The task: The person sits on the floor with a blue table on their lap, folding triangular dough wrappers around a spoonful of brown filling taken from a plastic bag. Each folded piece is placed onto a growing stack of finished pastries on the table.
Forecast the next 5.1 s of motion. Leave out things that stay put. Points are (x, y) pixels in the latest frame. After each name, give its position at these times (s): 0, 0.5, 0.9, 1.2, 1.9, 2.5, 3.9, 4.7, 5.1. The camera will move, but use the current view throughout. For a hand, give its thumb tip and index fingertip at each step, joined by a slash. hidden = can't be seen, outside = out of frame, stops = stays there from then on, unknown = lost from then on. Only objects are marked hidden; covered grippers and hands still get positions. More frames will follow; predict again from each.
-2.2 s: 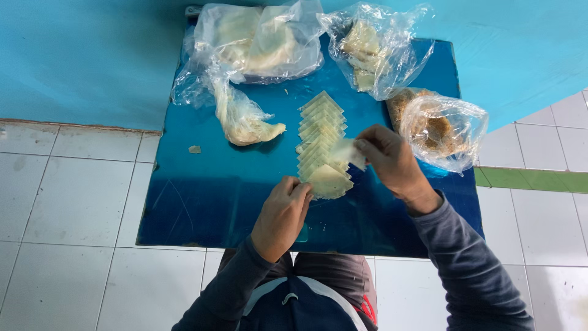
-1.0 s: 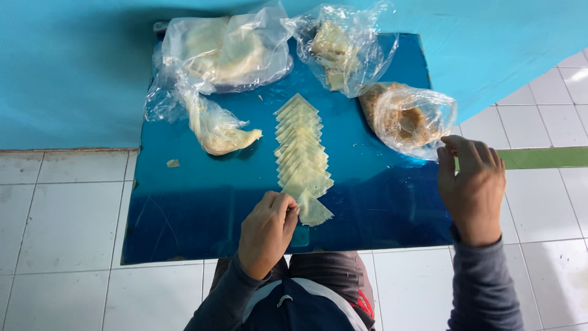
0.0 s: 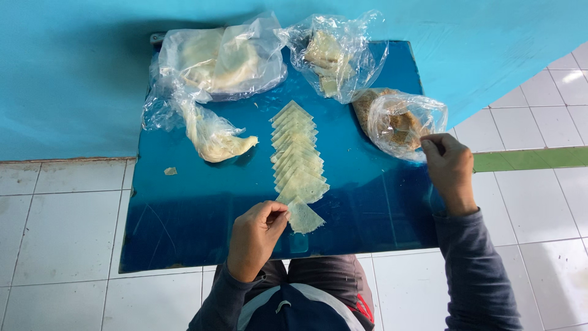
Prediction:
clear plastic spoon: (412, 136) (395, 167) (323, 214) (322, 217) (326, 215) (418, 138) hidden hidden hidden
left hand: (289, 215)/(285, 211) (288, 216)/(284, 212) (287, 215)/(282, 210) (288, 215)/(285, 210) (287, 214)/(284, 208) (287, 215)/(286, 207) (299, 227)/(308, 214) (296, 222)/(298, 211) (297, 228)/(298, 216)
right hand: (426, 141)/(426, 137) (422, 185)/(416, 179) (346, 219)/(344, 214) (353, 227)/(339, 215) (362, 228)/(348, 214) (420, 156)/(422, 146) (325, 218)/(325, 217) (310, 225)/(307, 212) (313, 230)/(307, 218)

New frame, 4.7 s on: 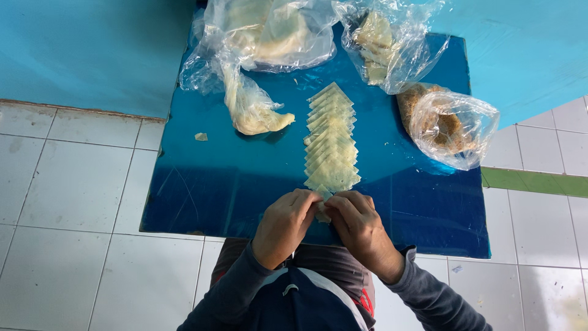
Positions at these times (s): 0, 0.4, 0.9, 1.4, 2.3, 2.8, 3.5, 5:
left hand: (315, 209)/(319, 198) (315, 215)/(318, 203) (321, 222)/(316, 207) (316, 216)/(317, 201) (314, 219)/(309, 212) (316, 218)/(312, 214) (317, 215)/(307, 212) (309, 206)/(307, 196)
right hand: (328, 214)/(328, 201) (331, 220)/(327, 207) (331, 224)/(325, 207) (328, 222)/(327, 205) (324, 232)/(322, 220) (325, 220)/(326, 212) (327, 227)/(321, 212) (323, 220)/(318, 191)

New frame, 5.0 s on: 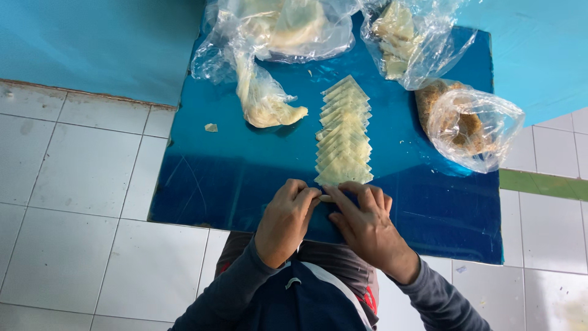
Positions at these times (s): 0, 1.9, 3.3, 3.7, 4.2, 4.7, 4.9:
thin triangular dough wrapper: (347, 172) (347, 172) (341, 196) (342, 204) stops
clear plastic spoon: hidden hidden hidden (477, 149) (467, 146) (461, 145) (467, 149)
left hand: (317, 202)/(316, 192) (311, 198)/(308, 183) (322, 203)/(320, 177) (322, 203)/(322, 187) (317, 205)/(314, 186) stops
right hand: (332, 218)/(327, 188) (405, 226)/(403, 208) (333, 222)/(333, 206) (481, 156)/(484, 151) (476, 150)/(478, 150) (473, 153)/(473, 149) (489, 159)/(484, 155)

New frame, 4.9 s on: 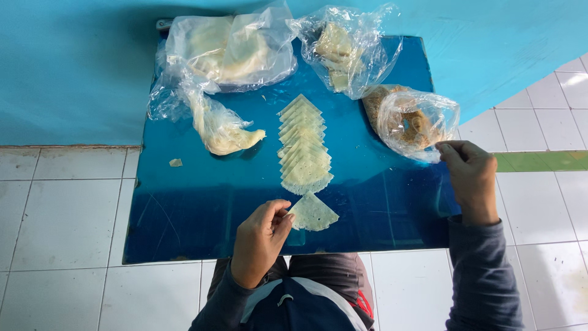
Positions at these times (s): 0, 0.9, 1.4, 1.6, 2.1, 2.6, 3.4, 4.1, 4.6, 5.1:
clear plastic spoon: (424, 141) (330, 210) (331, 213) (329, 212) (417, 163) hidden hidden hidden hidden hidden
left hand: (293, 218)/(288, 205) (292, 213)/(288, 205) (293, 213)/(289, 206) (294, 214)/(289, 207) (294, 215)/(289, 209) (295, 218)/(295, 210) (307, 224)/(305, 214) (304, 230)/(307, 213) (309, 229)/(308, 214) (304, 225)/(302, 218)
right hand: (445, 147)/(440, 143) (350, 218)/(346, 207) (359, 226)/(345, 210) (351, 221)/(342, 208) (440, 173)/(437, 167) (356, 219)/(358, 202) (340, 218)/(336, 209) (317, 226)/(316, 211) (322, 231)/(318, 214) (319, 224)/(318, 215)

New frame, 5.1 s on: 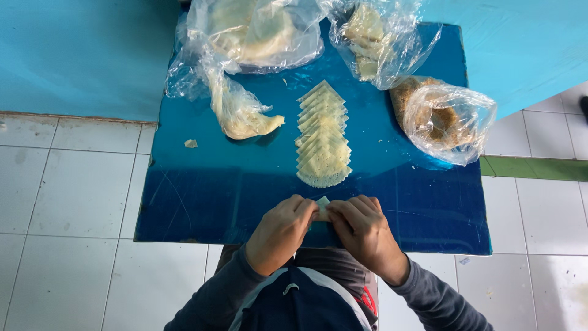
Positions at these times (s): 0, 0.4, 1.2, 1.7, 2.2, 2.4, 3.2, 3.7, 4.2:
thin triangular dough wrapper: (322, 209) (323, 207) (321, 207) (319, 205) (318, 196) (318, 195) (524, 257) hidden hidden
left hand: (315, 217)/(313, 210) (316, 211)/(312, 205) (316, 212)/(310, 206) (312, 208)/(307, 204) (311, 202)/(309, 192) (313, 203)/(309, 191) (308, 205)/(306, 188) (305, 205)/(300, 189) (303, 197)/(299, 181)
right hand: (331, 217)/(330, 208) (328, 224)/(325, 212) (323, 220)/(323, 210) (326, 216)/(323, 202) (331, 214)/(325, 191) (328, 210)/(324, 189) (504, 261)/(515, 257) (436, 214)/(445, 207) (524, 254)/(534, 249)

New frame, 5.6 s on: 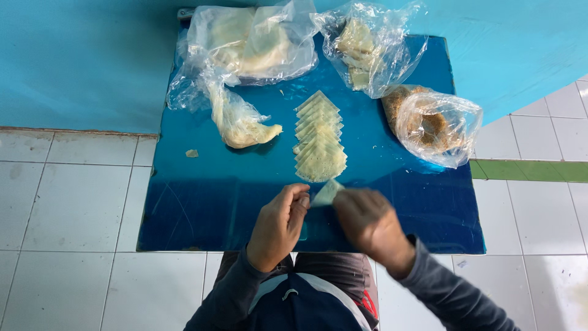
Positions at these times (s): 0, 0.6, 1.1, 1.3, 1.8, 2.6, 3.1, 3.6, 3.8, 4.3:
thin triangular dough wrapper: (327, 194) (331, 207) stops
clear plastic spoon: hidden (437, 141) (430, 141) (427, 139) (445, 156) (339, 209) (342, 203) (445, 140) hidden hidden
left hand: (307, 200)/(306, 187) (311, 208)/(306, 198) (308, 211)/(301, 204) (306, 212)/(299, 206) (302, 212)/(296, 208) (303, 211)/(297, 207) (306, 213)/(300, 206) (312, 213)/(307, 206) (317, 210)/(313, 204) (319, 218)/(318, 208)
right hand: (343, 210)/(339, 196) (442, 147)/(447, 141) (438, 149)/(441, 149) (437, 148)/(438, 146) (468, 171)/(462, 164) (364, 219)/(353, 206) (365, 212)/(364, 203) (459, 153)/(464, 146) (402, 186)/(406, 174) (345, 211)/(345, 207)

